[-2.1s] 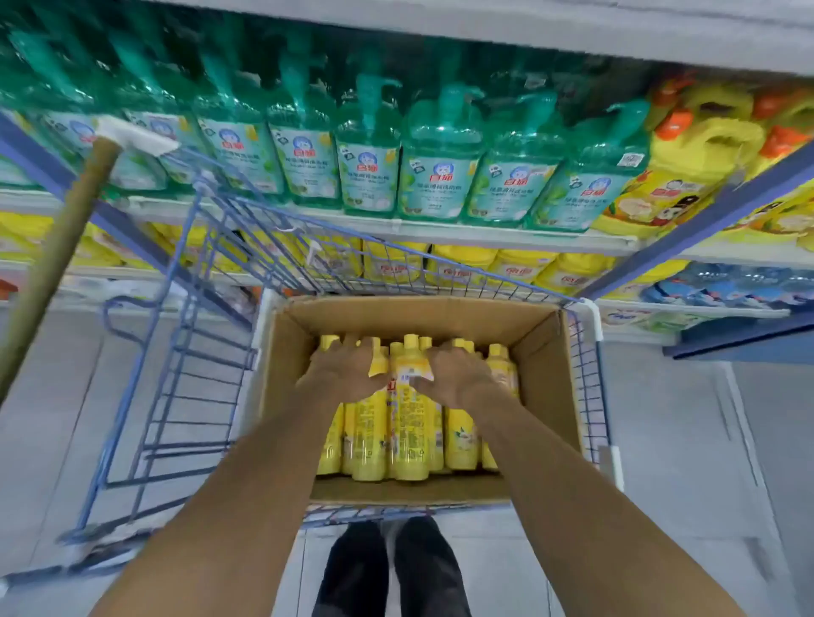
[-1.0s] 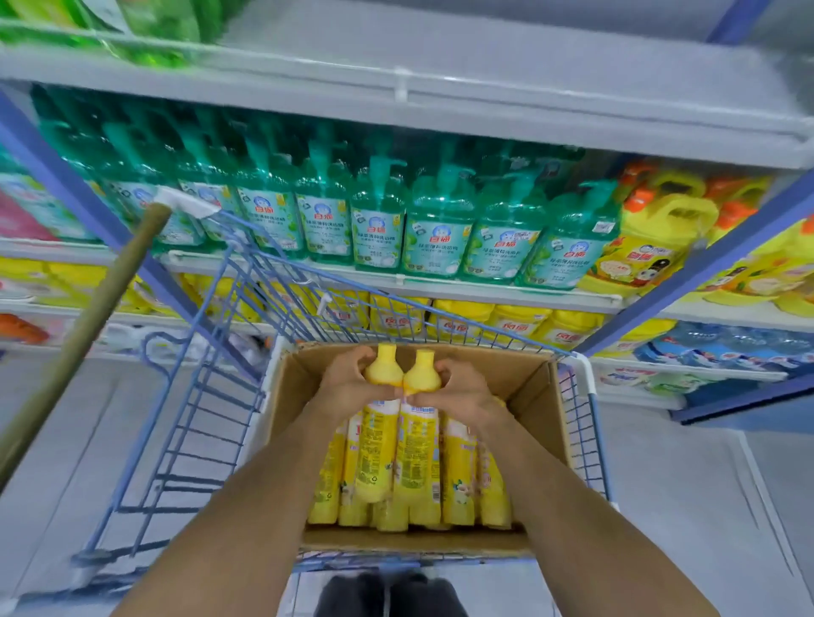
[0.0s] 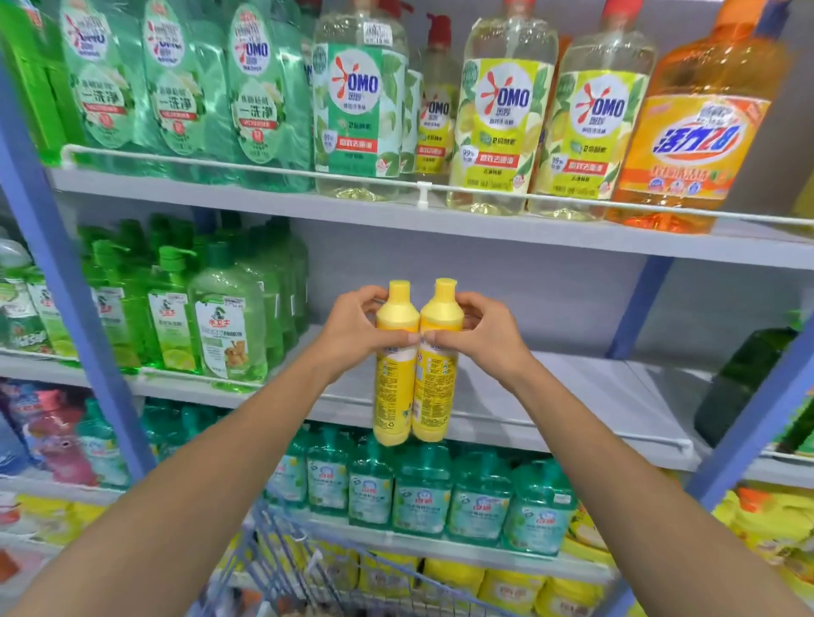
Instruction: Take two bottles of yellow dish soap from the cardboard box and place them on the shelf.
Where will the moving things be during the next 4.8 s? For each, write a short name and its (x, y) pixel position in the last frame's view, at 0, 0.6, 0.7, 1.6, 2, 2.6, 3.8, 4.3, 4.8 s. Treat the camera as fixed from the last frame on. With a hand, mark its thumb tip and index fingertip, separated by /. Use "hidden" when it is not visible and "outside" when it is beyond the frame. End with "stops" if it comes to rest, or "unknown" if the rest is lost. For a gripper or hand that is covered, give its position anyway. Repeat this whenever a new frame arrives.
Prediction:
yellow dish soap bottle: (396, 364) (391, 324) (391, 323) (392, 330) (394, 329) (393, 328) (409, 293) stops
yellow dish soap bottle: (436, 361) (425, 332) (425, 333) (427, 337) (429, 336) (427, 335) (435, 297) stops
left hand: (414, 338)/(396, 303) (406, 316)/(394, 286) (405, 318)/(391, 287) (407, 368)/(394, 338) (406, 365)/(394, 340) (403, 369)/(388, 345) (416, 340)/(401, 327) (417, 333)/(403, 321) (415, 332)/(400, 324)
right hand: (427, 337)/(445, 304) (421, 324)/(436, 294) (423, 327)/(442, 295) (420, 363)/(438, 339) (418, 362)/(439, 341) (412, 369)/(436, 346) (422, 341)/(438, 331) (422, 335)/(434, 330) (422, 336)/(441, 332)

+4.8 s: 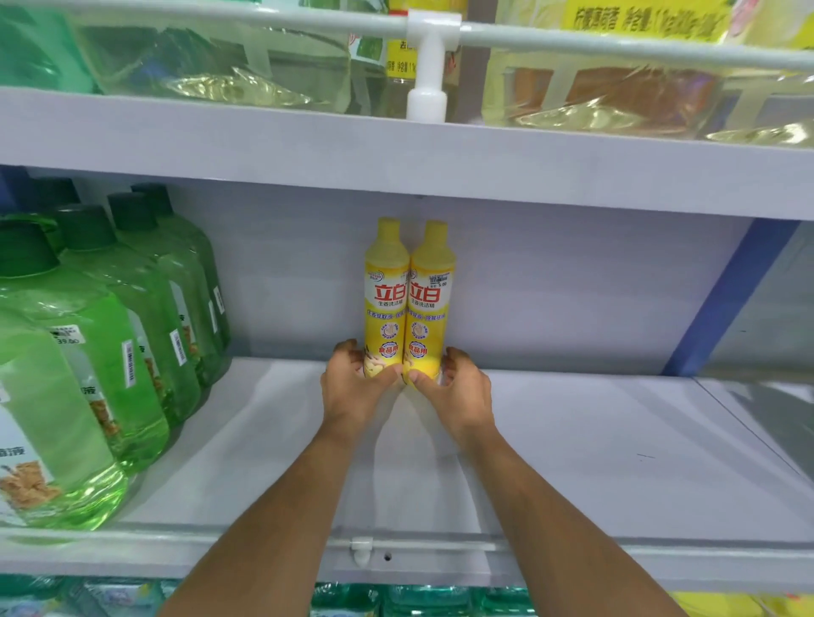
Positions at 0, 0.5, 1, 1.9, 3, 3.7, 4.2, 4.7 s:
yellow dish soap bottle: (385, 302) (376, 243) stops
yellow dish soap bottle: hidden hidden outside outside outside hidden outside (345, 567)
yellow dish soap bottle: hidden hidden hidden outside outside outside (527, 581) (449, 450)
left hand: (398, 368)/(373, 356) (383, 499)/(349, 441) outside outside outside outside (428, 377)/(380, 307) (400, 395)/(366, 331)
right hand: (411, 373)/(437, 360) (427, 478)/(457, 426) outside outside outside outside (467, 389)/(486, 321) (430, 381)/(455, 318)

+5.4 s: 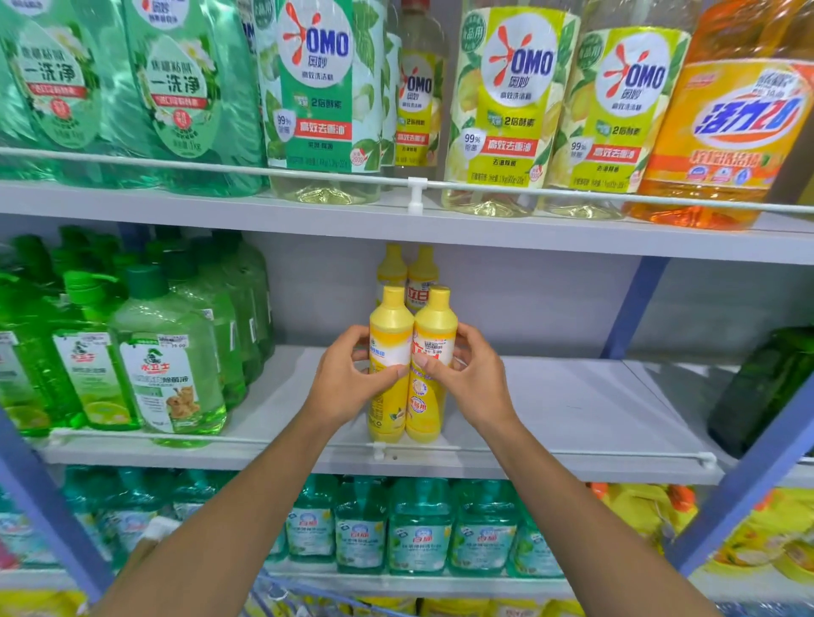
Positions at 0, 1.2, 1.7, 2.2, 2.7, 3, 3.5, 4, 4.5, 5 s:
yellow dish soap bottle: (389, 364) (389, 356) (386, 342) (388, 327) (389, 318) (389, 318) (388, 307) stops
yellow dish soap bottle: (430, 364) (428, 357) (423, 344) (423, 329) (423, 319) (423, 319) (421, 309) stops
left hand: (403, 369)/(384, 338) (396, 404)/(382, 372) (396, 381)/(382, 358) (393, 365)/(378, 353) (393, 363)/(380, 346) (394, 361)/(381, 345) (386, 371)/(360, 352) (392, 460)/(369, 419) outside outside
right hand: (420, 358)/(441, 330) (410, 399)/(434, 369) (404, 387)/(426, 368) (404, 367)/(423, 353) (405, 365)/(421, 352) (404, 364)/(420, 351) (410, 366)/(432, 348) (420, 450)/(440, 402) outside outside

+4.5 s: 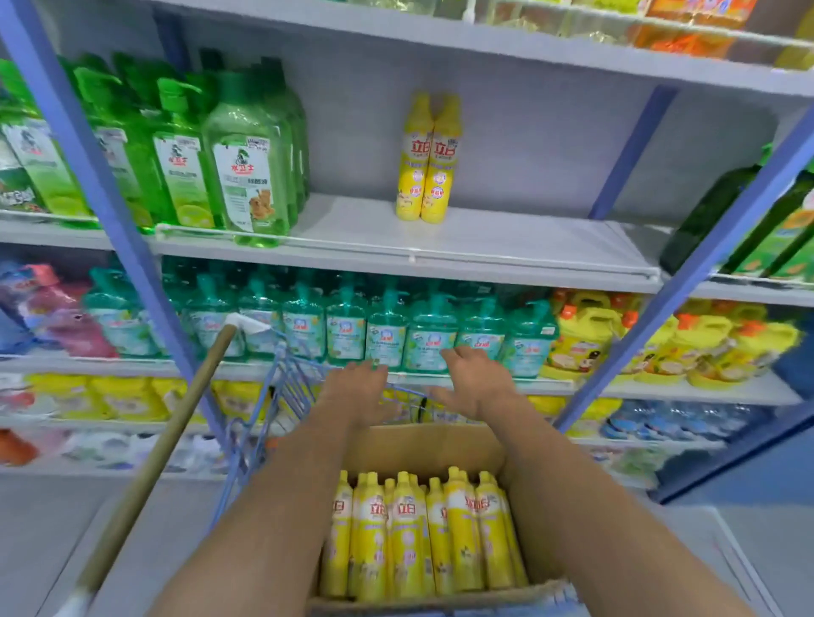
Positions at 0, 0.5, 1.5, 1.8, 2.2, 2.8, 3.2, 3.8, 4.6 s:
yellow dish soap bottle: (371, 539) (371, 539) (373, 546) (382, 528) (408, 427) (436, 236) (446, 155) (434, 166) (431, 170)
yellow dish soap bottle: (406, 538) (406, 538) (405, 544) (411, 529) (440, 429) (472, 241) (477, 168) (464, 173) (461, 176)
left hand: (400, 403)/(381, 367) (390, 487)/(367, 464) (387, 507)/(371, 488) (397, 502)/(382, 476) (418, 410)/(409, 377) (442, 225)/(430, 186) (450, 147)/(433, 107) (442, 168)/(423, 134) (435, 193)/(418, 169)
right hand: (426, 385)/(445, 352) (418, 478)/(435, 454) (390, 503)/(406, 484) (405, 498)/(415, 479) (431, 401)/(446, 377) (462, 221)/(475, 192) (464, 151)/(480, 122) (451, 168)/(469, 141) (452, 192)/(462, 172)

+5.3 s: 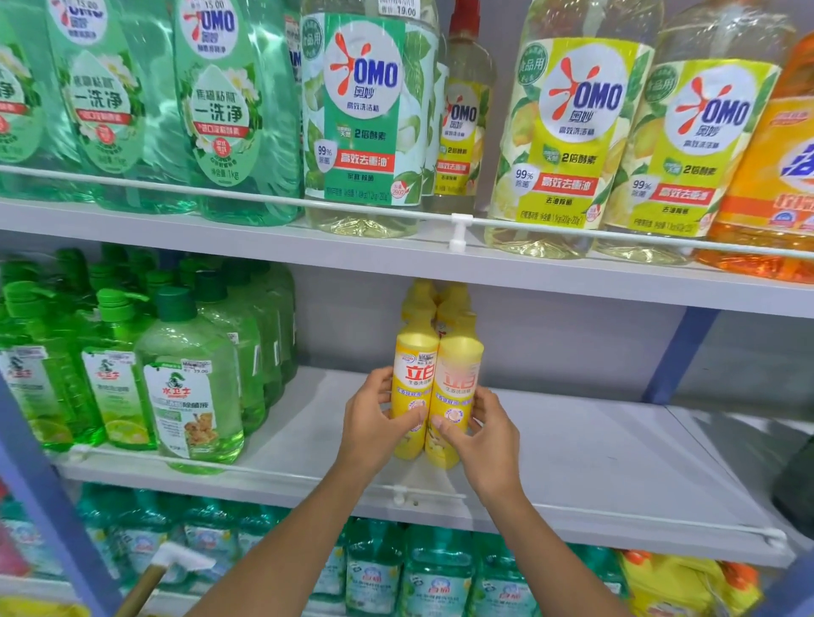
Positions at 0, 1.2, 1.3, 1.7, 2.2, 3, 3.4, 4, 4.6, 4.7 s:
yellow dish soap bottle: (412, 388) (418, 370) (417, 370) (417, 368) (418, 363) (410, 315) stops
yellow dish soap bottle: (453, 393) (455, 375) (456, 374) (455, 373) (457, 368) (446, 321) stops
left hand: (426, 408)/(403, 373) (417, 391)/(401, 364) (417, 392)/(401, 364) (419, 391)/(400, 368) (417, 394)/(397, 370) outside/(381, 598) outside outside outside outside
right hand: (435, 420)/(460, 389) (428, 398)/(456, 376) (428, 397)/(456, 376) (429, 398)/(455, 379) (429, 397)/(461, 380) outside/(452, 586) outside outside outside outside

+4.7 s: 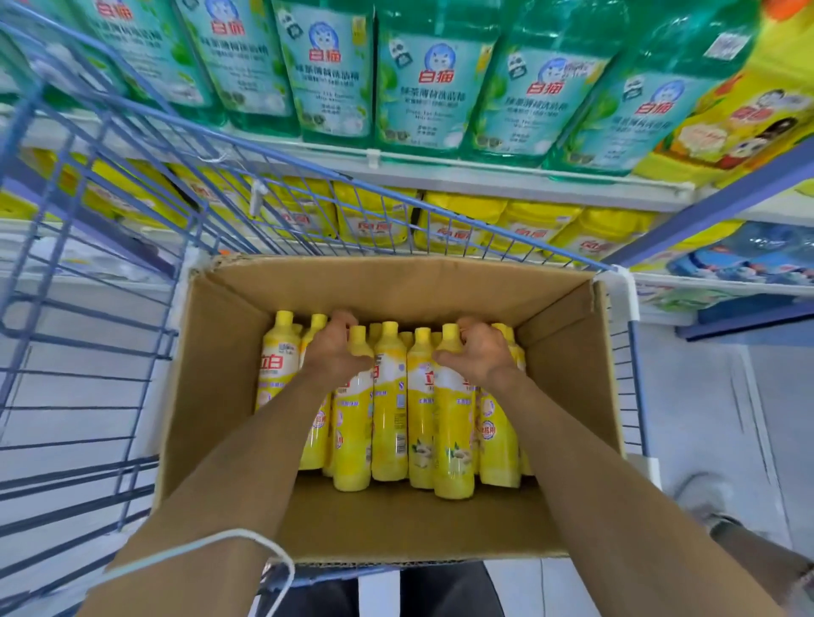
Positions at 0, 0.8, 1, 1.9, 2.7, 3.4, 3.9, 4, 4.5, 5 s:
yellow dish soap bottle: (354, 410) (309, 336) hidden hidden hidden hidden hidden hidden hidden hidden
yellow dish soap bottle: (454, 411) (473, 342) hidden hidden hidden hidden hidden hidden hidden hidden
left hand: (372, 363)/(354, 327) (368, 258)/(334, 199) (352, 1)/outside unknown
right hand: (432, 354)/(458, 340) (425, 247)/(468, 236) (403, 15)/(502, 17) unknown

